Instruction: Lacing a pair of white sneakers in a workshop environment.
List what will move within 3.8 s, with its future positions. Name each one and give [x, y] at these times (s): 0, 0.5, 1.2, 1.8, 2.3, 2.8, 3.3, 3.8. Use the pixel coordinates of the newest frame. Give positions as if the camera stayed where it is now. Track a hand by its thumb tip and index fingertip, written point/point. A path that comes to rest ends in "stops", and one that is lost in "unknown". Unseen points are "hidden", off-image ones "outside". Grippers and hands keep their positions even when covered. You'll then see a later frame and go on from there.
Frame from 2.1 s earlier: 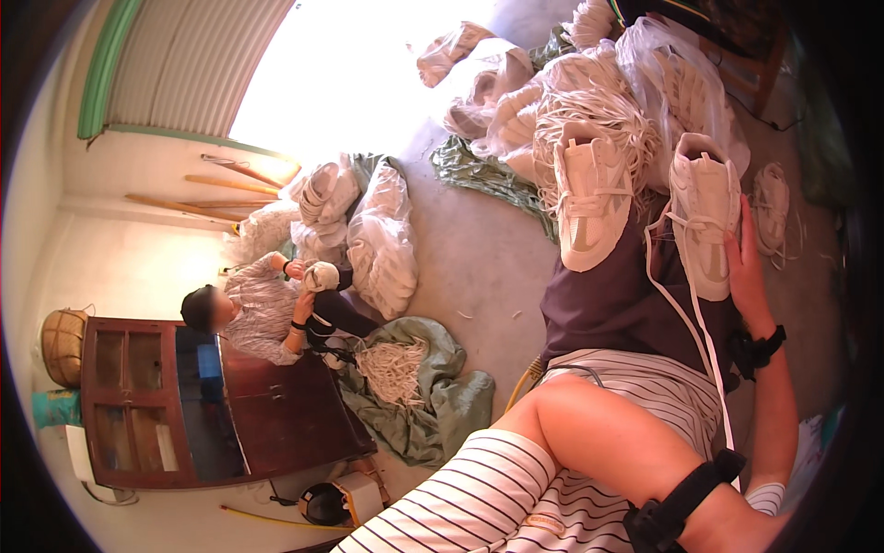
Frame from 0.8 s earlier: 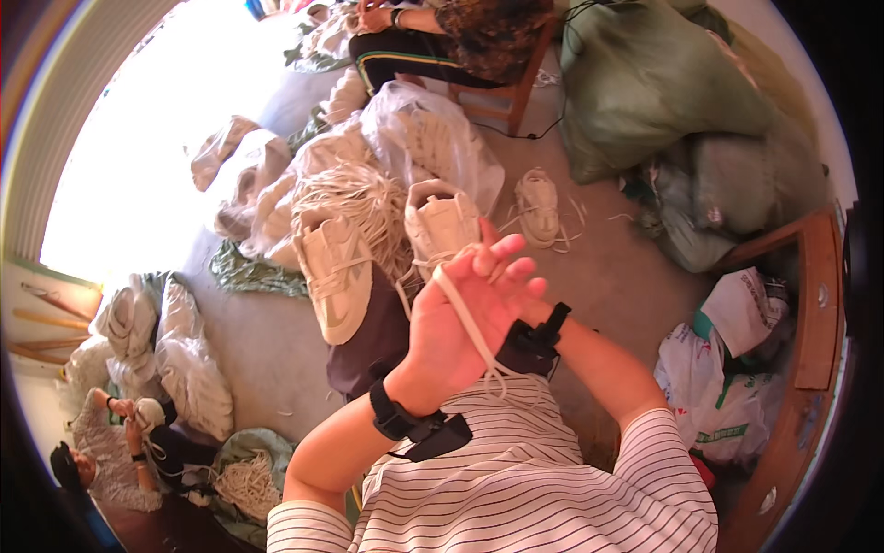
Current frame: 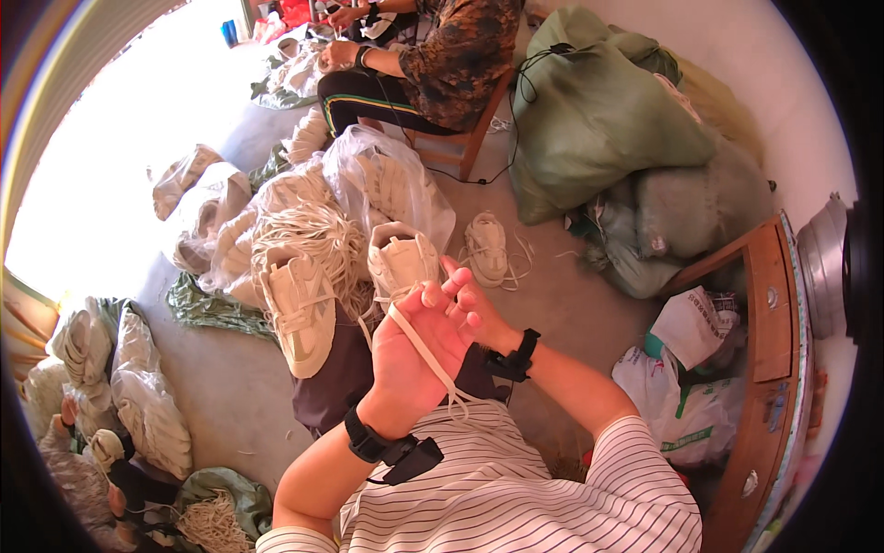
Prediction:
white shoelace: [423, 350] [410, 358] [398, 361] [438, 361] [459, 361] [446, 369] [449, 362] [460, 361]
left hand: [421, 286]/[433, 303] [408, 292]/[420, 313] [393, 299]/[410, 316] [447, 323]/[471, 314] [458, 326]/[428, 277] [440, 327]/[414, 284] [441, 327]/[414, 284] [454, 328]/[419, 291]
right hand: [441, 302]/[441, 259] [492, 308]/[476, 309] [487, 305]/[467, 305] [464, 335]/[453, 299] [516, 316]/[495, 305] [472, 343]/[465, 355] [469, 336]/[471, 348] [476, 333]/[486, 348]

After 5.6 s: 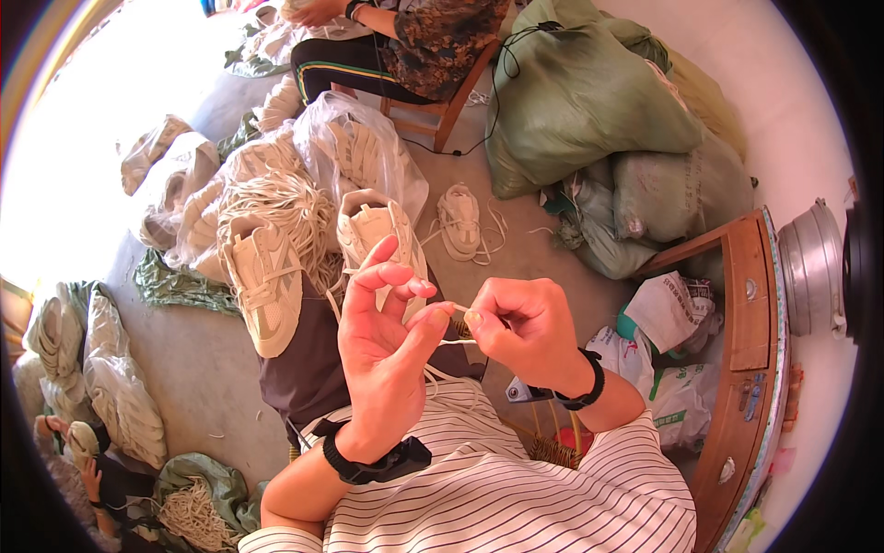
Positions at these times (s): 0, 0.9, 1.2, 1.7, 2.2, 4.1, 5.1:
white shoelace: [454, 343] [458, 342] [459, 342] [456, 340] [452, 340] [425, 361] [426, 353]

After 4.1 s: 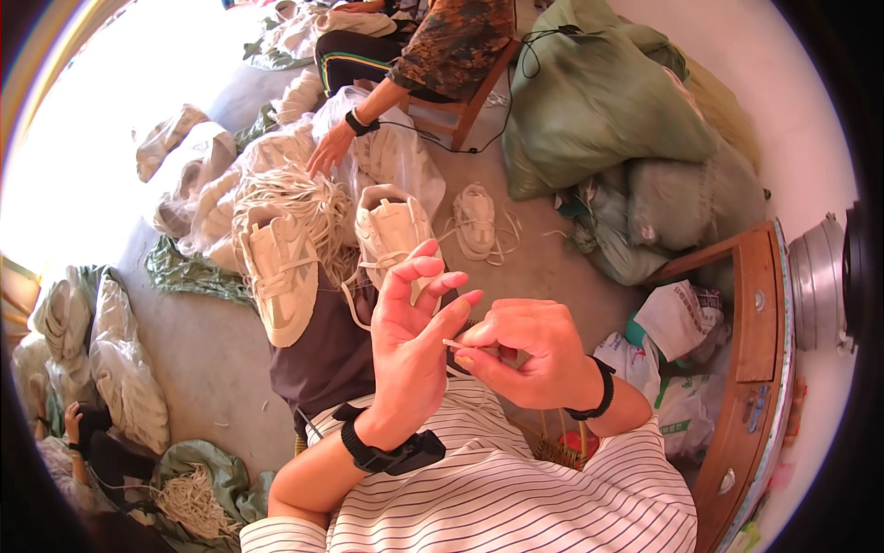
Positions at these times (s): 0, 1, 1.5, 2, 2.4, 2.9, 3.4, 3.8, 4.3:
white shoelace: [454, 346] [454, 339] [455, 332] [460, 343] [460, 355] [479, 359] [499, 350] stops
left hand: [466, 301]/[440, 258] [464, 301]/[441, 260] [463, 300]/[446, 261] [462, 301]/[447, 264] [472, 303]/[458, 262] [472, 306]/[454, 262] [494, 315]/[463, 258] stops
right hand: [468, 357]/[476, 349] [473, 350]/[480, 339] [473, 342]/[489, 339] [481, 350]/[498, 354] [485, 358]/[491, 376] [505, 344]/[511, 360] [535, 325]/[541, 343] [526, 323]/[540, 337] [523, 324]/[537, 332]

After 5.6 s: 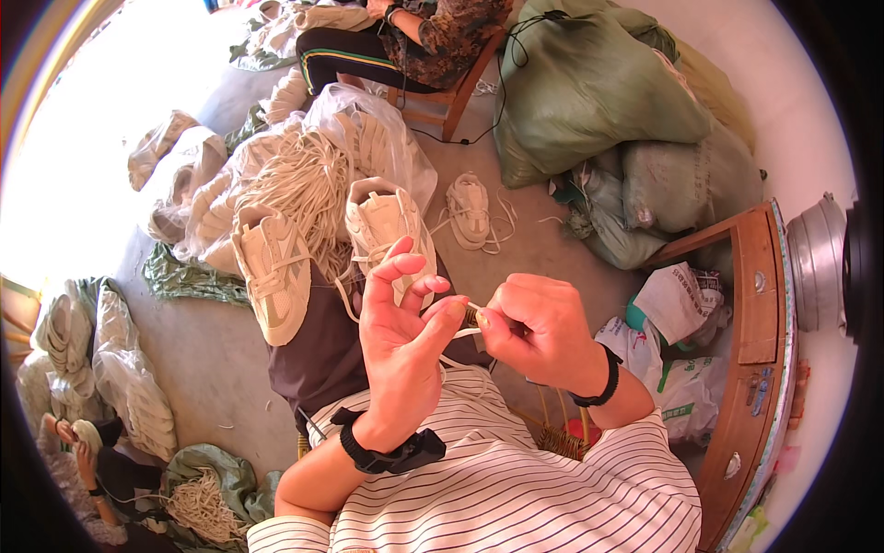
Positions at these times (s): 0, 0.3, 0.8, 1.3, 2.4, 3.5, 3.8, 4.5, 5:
white shoelace: [467, 332] [468, 331] [461, 327] [462, 329] [465, 331] [460, 329] [462, 327] [445, 336] [438, 341]
right hand: [490, 315]/[513, 320] [488, 311]/[513, 317] [477, 307]/[501, 314] [483, 310]/[505, 318] [487, 309]/[510, 317] [487, 312]/[506, 316] [487, 310]/[504, 314] [469, 339]/[475, 337] [457, 352]/[466, 350]

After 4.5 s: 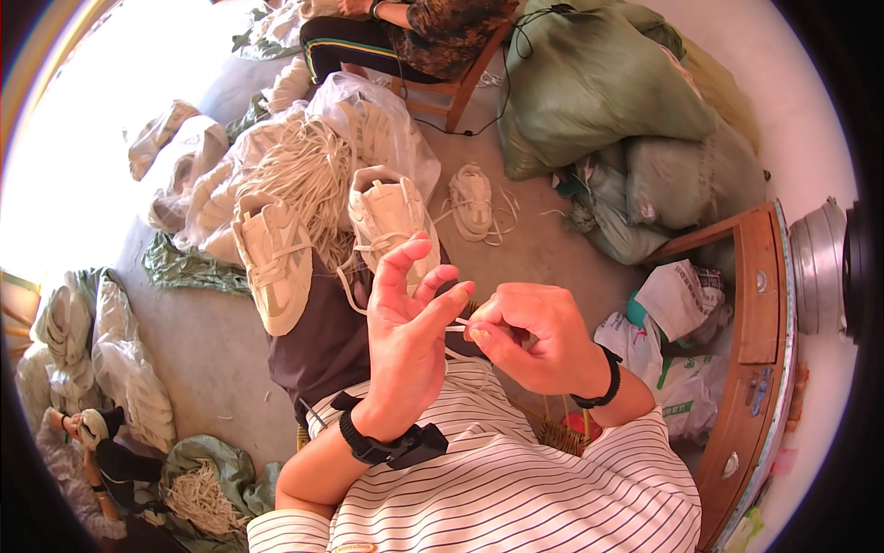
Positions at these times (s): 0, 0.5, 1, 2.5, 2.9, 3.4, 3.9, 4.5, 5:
white shoelace: [457, 328] [450, 332] [450, 329] [455, 330] [453, 330] [458, 325] [475, 333] [481, 328] [483, 330]
right hand: [482, 331]/[488, 329] [469, 344]/[479, 342] [473, 333]/[483, 331] [473, 340]/[477, 331] [472, 345]/[482, 339] [475, 328]/[491, 334] [505, 312]/[510, 325] [505, 300]/[519, 316] [505, 298]/[518, 315]

